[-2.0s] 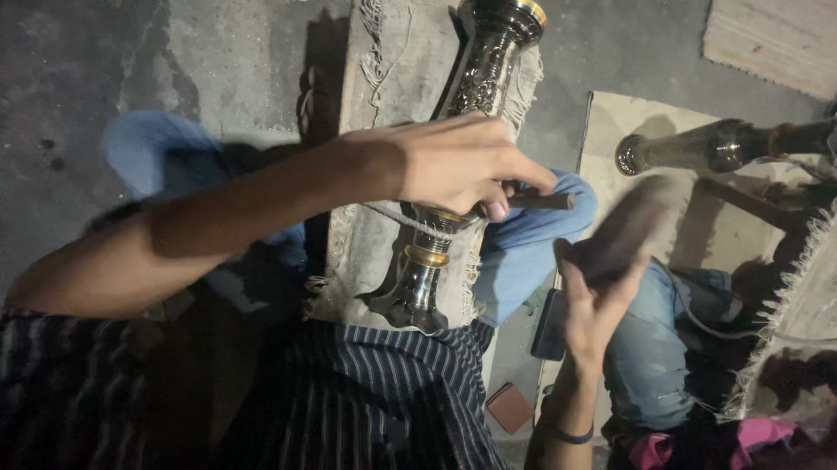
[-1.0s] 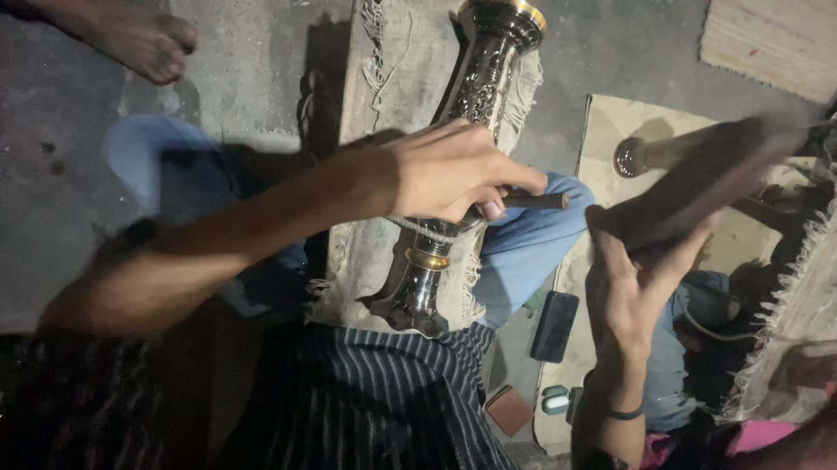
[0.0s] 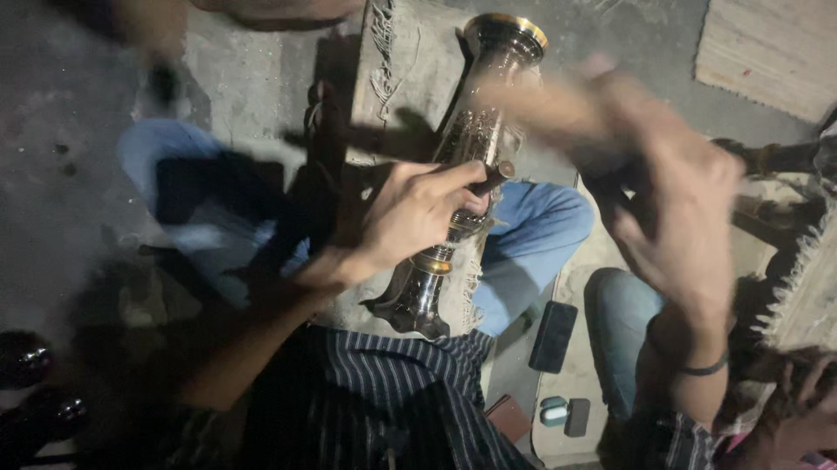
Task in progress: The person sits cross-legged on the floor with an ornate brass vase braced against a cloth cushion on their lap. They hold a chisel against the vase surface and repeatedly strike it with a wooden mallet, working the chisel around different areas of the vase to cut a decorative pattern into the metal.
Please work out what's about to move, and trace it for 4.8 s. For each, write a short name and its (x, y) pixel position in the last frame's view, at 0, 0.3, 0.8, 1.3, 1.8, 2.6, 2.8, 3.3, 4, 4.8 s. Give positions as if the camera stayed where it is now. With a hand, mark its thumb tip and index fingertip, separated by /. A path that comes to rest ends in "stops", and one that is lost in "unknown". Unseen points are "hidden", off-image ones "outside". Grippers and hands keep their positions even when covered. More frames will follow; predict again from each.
metal chisel: (489, 181) (485, 186) (511, 195) (508, 208) (473, 109) (527, 203) (523, 207) (504, 190) (467, 180) (503, 215)
flat wooden mallet: (562, 120) (534, 157) (663, 187) (574, 216) (576, 254) (711, 206) (691, 194) (577, 175) (565, 120) (623, 228)
left hand: (464, 195)/(487, 176) (464, 199)/(489, 172) (481, 183)/(528, 177) (478, 211)/(524, 206) (483, 146)/(498, 113) (501, 193)/(539, 185) (499, 200)/(539, 193) (478, 203)/(504, 188) (452, 188)/(461, 177) (484, 221)/(510, 214)
right hand: (591, 179)/(566, 113) (578, 190)/(567, 114) (602, 210)/(680, 128) (586, 252)/(634, 194) (537, 229)/(579, 212) (616, 228)/(679, 195) (608, 232)/(659, 189) (620, 217)/(624, 149) (619, 170)/(601, 94) (581, 239)/(668, 186)

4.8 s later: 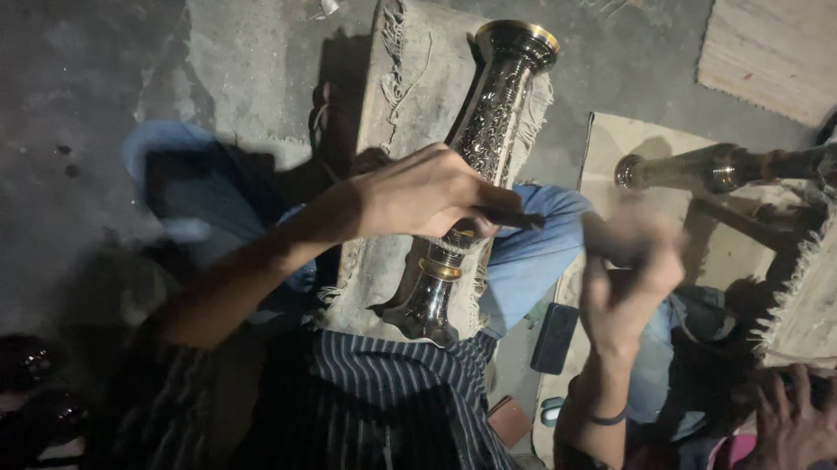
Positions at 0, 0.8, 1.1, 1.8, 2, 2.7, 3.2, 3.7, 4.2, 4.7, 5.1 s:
metal chisel: (507, 218) (518, 219) (488, 207) (470, 179) (474, 175) (478, 188) (470, 152) (495, 183) (510, 210) (484, 213) (487, 198)
flat wooden mallet: (628, 232) (663, 221) (578, 211) (533, 119) (511, 86) (561, 151) (617, 193) (591, 199) (731, 220) (593, 212) (641, 170)
left hand: (489, 224)/(515, 217) (498, 222)/(511, 220) (497, 223)/(494, 218) (461, 190)/(473, 181) (459, 189)/(467, 185) (475, 198)/(489, 190) (468, 163)/(477, 166) (483, 203)/(502, 188) (482, 215)/(518, 204) (484, 223)/(490, 219) (473, 200)/(507, 183)
right hand: (585, 243)/(674, 192) (604, 246)/(656, 204) (612, 235)/(663, 185) (572, 136)/(577, 72) (595, 143)/(565, 65) (626, 185)/(609, 115) (608, 230)/(643, 189) (567, 228)/(599, 204) (639, 213)/(737, 160) (630, 218)/(625, 168) (619, 203)/(611, 136)

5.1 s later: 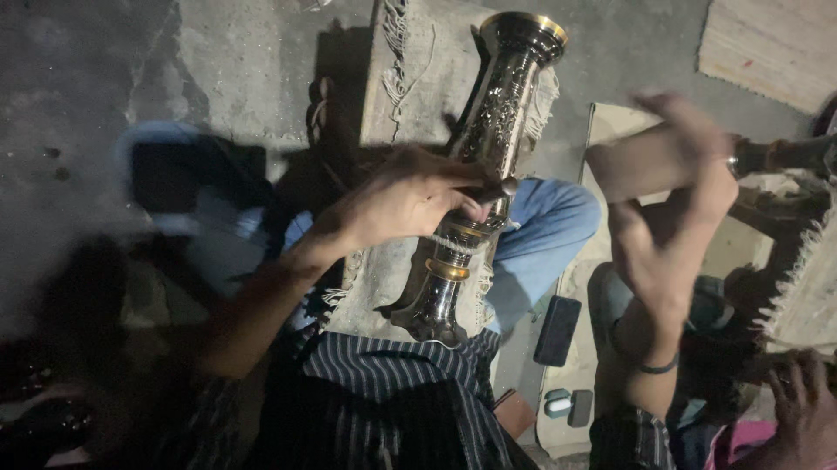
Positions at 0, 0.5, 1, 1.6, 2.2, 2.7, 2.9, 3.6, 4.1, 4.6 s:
metal chisel: (489, 193) (449, 186) (421, 181) (391, 166) (513, 160) (514, 157) (511, 154) (528, 163) (529, 167) (531, 169)
flat wooden mallet: (647, 163) (495, 137) (452, 122) (594, 87) (579, 198) (654, 143) (640, 118) (584, 176) (605, 167) (583, 169)
left hand: (475, 196)/(510, 177) (447, 196)/(455, 191) (434, 199)/(433, 193) (417, 191)/(403, 172) (507, 183)/(523, 142) (503, 181)/(518, 146) (474, 179)/(500, 153) (501, 188)/(498, 175) (496, 184)/(527, 156) (498, 185)/(518, 169)
right hand: (624, 197)/(616, 130) (575, 99)/(541, 62) (551, 55)/(472, 32) (590, 144)/(628, 83) (536, 203)/(552, 197) (606, 184)/(639, 148) (606, 175)/(635, 152) (572, 220)/(598, 165) (589, 217)/(622, 172) (576, 220)/(599, 161)

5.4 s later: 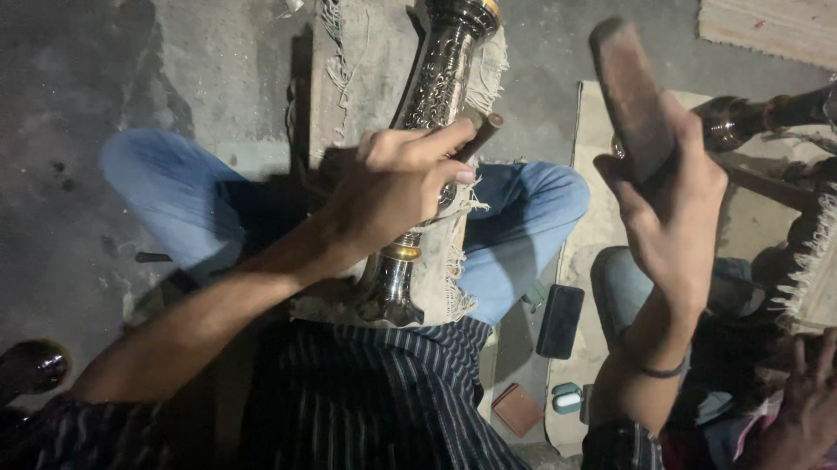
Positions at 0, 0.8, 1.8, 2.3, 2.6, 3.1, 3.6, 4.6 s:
metal chisel: (477, 140) (486, 142) (521, 175) (516, 165) (498, 156) (466, 164) (480, 163) (512, 159)
flat wooden mallet: (634, 107) (632, 65) (598, 174) (603, 162) (692, 84) (542, 136) (678, 70) (669, 120)
left hand: (465, 166)/(472, 128) (466, 172)/(475, 147) (480, 204)/(522, 158) (488, 186)/(523, 143) (466, 165)/(498, 136) (460, 180)/(459, 172) (457, 176)/(454, 148) (498, 178)/(525, 134)
right hand: (618, 175)/(663, 101) (601, 134)/(656, 58) (556, 201)/(586, 187) (585, 207)/(605, 152) (619, 147)/(693, 69) (604, 180)/(598, 119) (595, 150)/(619, 94) (602, 171)/(692, 91)

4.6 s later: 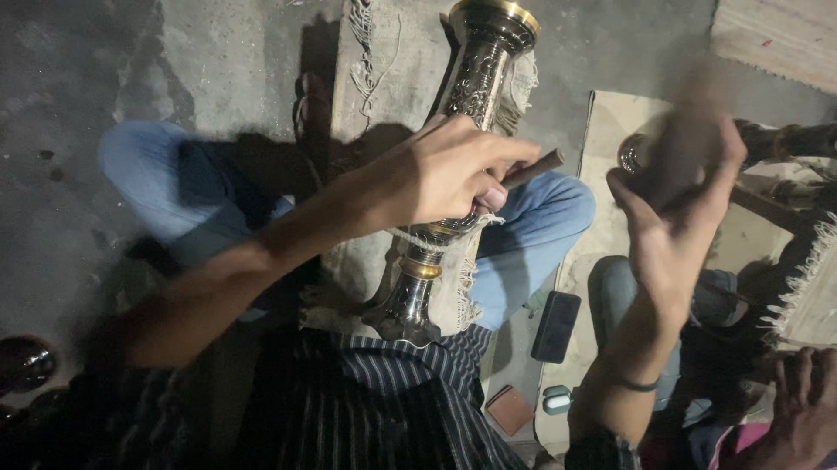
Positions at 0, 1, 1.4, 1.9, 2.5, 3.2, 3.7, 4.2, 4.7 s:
metal chisel: (528, 172) (471, 174) (461, 160) (483, 160) (508, 162) (472, 163) (439, 157) (456, 153) (497, 153)
flat wooden mallet: (687, 144) (663, 111) (747, 66) (555, 127) (668, 127) (595, 108) (535, 96) (513, 85) (589, 97)
left hand: (512, 190)/(545, 149) (460, 183)/(474, 165) (458, 182)/(457, 175) (471, 177)/(479, 156) (474, 176)/(506, 146) (456, 179)/(460, 175) (446, 177)/(441, 177) (451, 167)/(450, 143) (467, 173)/(495, 159)
right hand: (615, 188)/(712, 117) (662, 169)/(696, 100) (665, 141)/(659, 74) (622, 163)/(591, 90) (629, 185)/(671, 116) (648, 155)/(626, 112) (619, 116)/(591, 58) (608, 101)/(578, 46) (638, 159)/(615, 78)

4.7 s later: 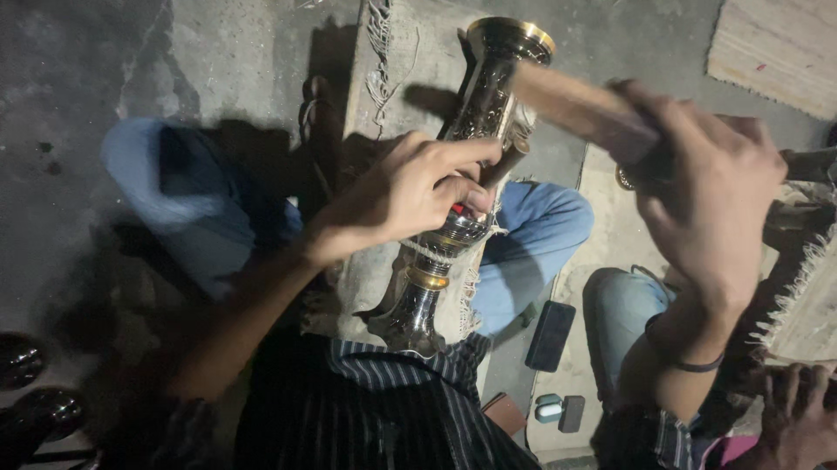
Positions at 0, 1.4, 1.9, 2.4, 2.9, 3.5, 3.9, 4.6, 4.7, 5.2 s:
metal chisel: (502, 164) (478, 165) (455, 168) (409, 152) (434, 164) (471, 161) (487, 160) (473, 156) (463, 161) (438, 171)
flat wooden mallet: (595, 115) (623, 47) (507, 124) (542, 86) (537, 30) (505, 108) (610, 85) (562, 50) (525, 89) (450, 46)
left hand: (472, 182)/(500, 170) (458, 176)/(475, 170) (451, 185)/(453, 182) (427, 182)/(419, 159) (449, 189)/(448, 182) (455, 179)/(463, 177) (467, 181)/(492, 168) (456, 181)/(466, 179) (450, 180)/(459, 181) (444, 192)/(446, 195)
right hand: (640, 177)/(623, 98) (608, 117)/(639, 30) (587, 115)/(556, 86) (617, 139)/(606, 57) (617, 104)/outside (588, 92)/(550, 63) (618, 136)/(628, 57) (595, 121)/(580, 67) (592, 106)/(579, 39) (576, 74)/outside

